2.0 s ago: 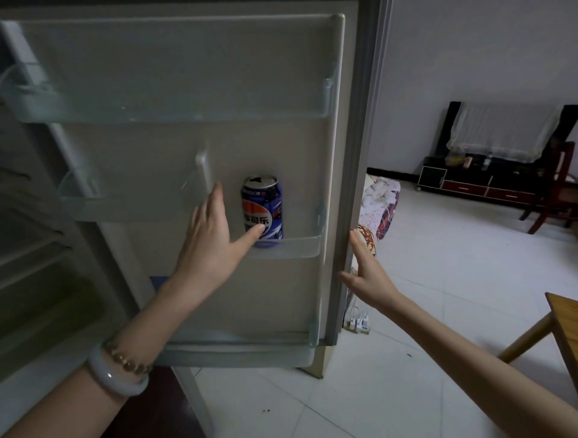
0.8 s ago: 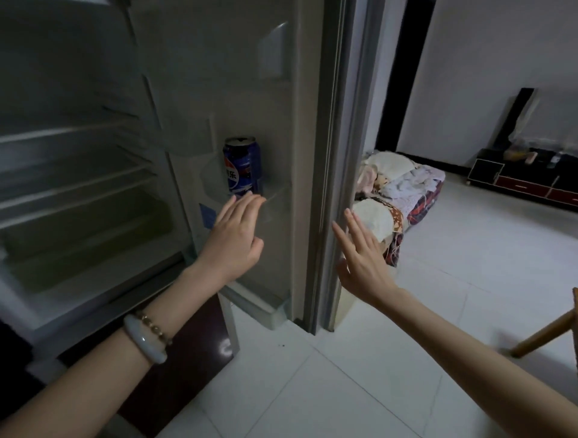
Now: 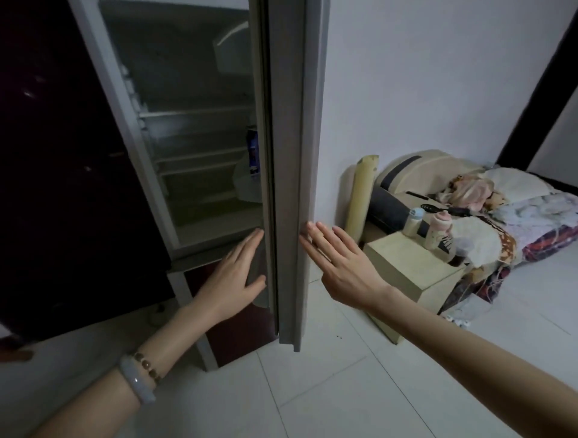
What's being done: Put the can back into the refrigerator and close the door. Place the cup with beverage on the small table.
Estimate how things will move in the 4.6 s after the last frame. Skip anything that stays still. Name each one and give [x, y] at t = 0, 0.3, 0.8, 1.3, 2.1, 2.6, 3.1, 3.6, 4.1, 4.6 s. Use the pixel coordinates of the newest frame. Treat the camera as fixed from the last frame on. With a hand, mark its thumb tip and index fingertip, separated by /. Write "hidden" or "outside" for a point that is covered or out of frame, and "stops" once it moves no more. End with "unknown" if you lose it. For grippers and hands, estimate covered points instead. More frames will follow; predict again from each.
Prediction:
upper refrigerator door: [287, 163] [233, 148] [173, 128] [152, 117] [146, 116] [135, 124] [135, 124] [135, 124] hidden hidden
left hand: [268, 273]/[263, 226] [215, 272]/[214, 230] [145, 239]/[150, 208] [125, 209]/[132, 191] [120, 184]/[129, 177] [115, 195]/[124, 190] [132, 224]/[146, 209] [147, 317]/[168, 300] outside outside
right hand: [329, 262]/[303, 233] [252, 252]/[223, 226] [187, 232]/[155, 197] [156, 203]/[132, 180] [153, 185]/[126, 164] [147, 192]/[135, 169] [146, 244]/[164, 223] [122, 349]/[143, 345] outside unknown

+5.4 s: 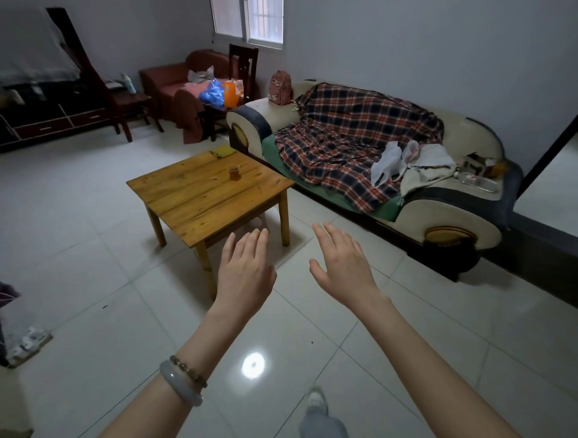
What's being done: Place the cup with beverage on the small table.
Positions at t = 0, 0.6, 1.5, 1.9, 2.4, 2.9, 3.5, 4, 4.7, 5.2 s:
clear plastic cup of beverage: [234, 173] [234, 173] [234, 173] [234, 173] [234, 173] [234, 174] [229, 164] [207, 151] [164, 187] [89, 239]
left hand: [268, 269]/[261, 234] [278, 173]/[270, 152] [244, 121]/[234, 108] [234, 120]/[225, 111] [230, 140]/[222, 139] [241, 170]/[228, 170] [234, 161]/[224, 158] [216, 144]/[202, 144] [179, 176]/[159, 179] [110, 222]/[75, 233]
right hand: [311, 259]/[316, 224] [302, 163]/[300, 143] [258, 115]/[255, 103] [246, 111]/[241, 102] [241, 143]/[235, 138] [243, 171]/[237, 169] [236, 159]/[227, 156] [218, 143]/[204, 140] [177, 172]/[159, 175] [107, 217]/[79, 225]

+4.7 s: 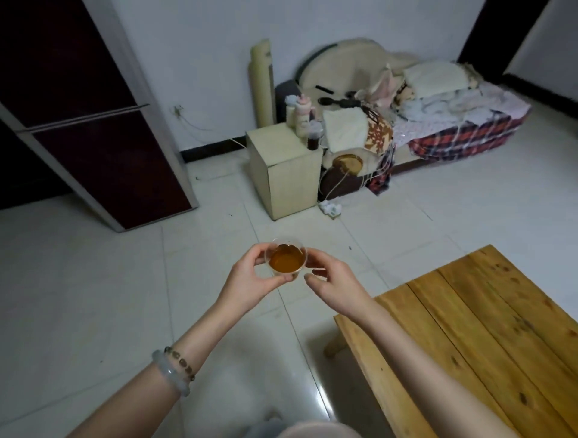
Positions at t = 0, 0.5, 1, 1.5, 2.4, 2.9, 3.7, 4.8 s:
clear plastic cup of beverage: [286, 258] [194, 186] [165, 114] [173, 80] [209, 55] [248, 51] [272, 100] [280, 136]
left hand: [295, 278]/[281, 248] [201, 199]/[187, 176] [172, 126]/[161, 107] [175, 90]/[169, 74] [204, 60]/[210, 52] [243, 54]/[250, 45] [267, 103]/[275, 97] [271, 132]/[281, 126]
right hand: [306, 275]/[294, 249] [213, 197]/[203, 178] [183, 120]/[171, 109] [188, 88]/[179, 78] [215, 66]/[214, 54] [251, 63]/[254, 51] [271, 108]/[276, 100] [278, 134]/[284, 135]

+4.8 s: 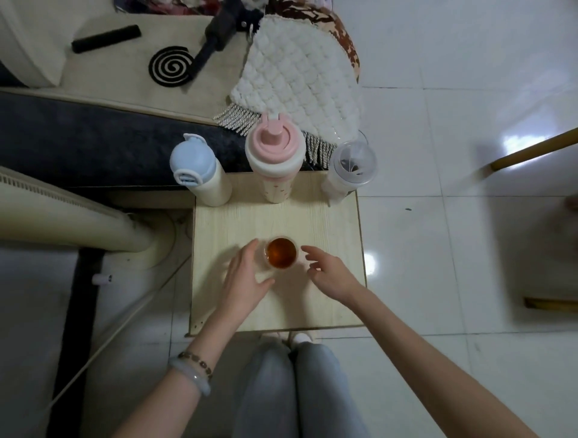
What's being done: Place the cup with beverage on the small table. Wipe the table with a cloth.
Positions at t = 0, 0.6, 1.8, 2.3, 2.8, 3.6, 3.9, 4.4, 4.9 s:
left hand: [276, 279]/[255, 238] [392, 326]/[366, 164] unknown
right hand: [311, 268]/[301, 246] outside/[553, 247] unknown

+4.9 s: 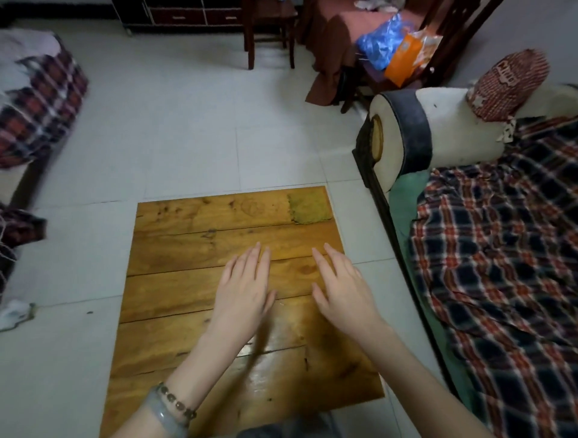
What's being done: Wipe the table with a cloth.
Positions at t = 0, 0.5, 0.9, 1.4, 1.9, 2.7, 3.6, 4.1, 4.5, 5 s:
yellow-green cloth: [310, 205] [310, 205] [309, 205] [310, 209] [308, 225] [279, 314] [296, 319] [290, 327] [261, 256] [292, 275]
left hand: [272, 297]/[263, 254] [268, 260]/[259, 230] [264, 266]/[254, 242] [270, 241]/[255, 237] [263, 266]/[247, 257] [258, 362]/[238, 316] [255, 362]/[227, 316] stops
right hand: [314, 286]/[316, 251] [309, 218]/[308, 200] [296, 211]/[302, 199] [292, 206]/[296, 195] [297, 223]/[293, 219] [262, 330]/[259, 310] [287, 337]/[274, 320] [285, 348]/[270, 332] [246, 267]/[243, 252] [277, 287]/[270, 272]

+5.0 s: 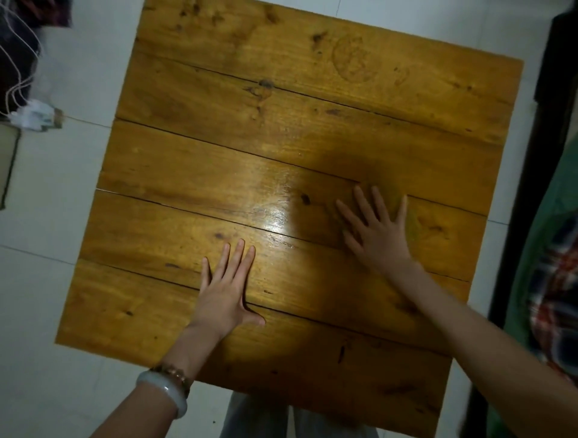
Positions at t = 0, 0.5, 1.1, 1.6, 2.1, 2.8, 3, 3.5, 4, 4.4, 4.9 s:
yellow-green cloth: [373, 215] [367, 284] [305, 304] [306, 262] [381, 194] [385, 224] [397, 243] [310, 284] [311, 279] [326, 259] [448, 128]
left hand: [269, 321]/[246, 242] [267, 327]/[240, 248] [255, 329]/[232, 253] [256, 330]/[235, 254] [256, 330]/[235, 253] [255, 331]/[234, 254] [256, 330]/[234, 254] [267, 291]/[248, 251] [293, 269]/[269, 261] [304, 247]/[299, 245] [421, 110]/[422, 99]
right hand: [343, 229]/[340, 199] [339, 298]/[330, 267] [282, 330]/[271, 300] [277, 285]/[276, 253] [347, 193]/[359, 164] [351, 233]/[352, 202] [364, 240]/[375, 213] [335, 275]/[347, 255] [344, 271]/[351, 266] [359, 259]/[363, 258] [492, 118]/[495, 116]

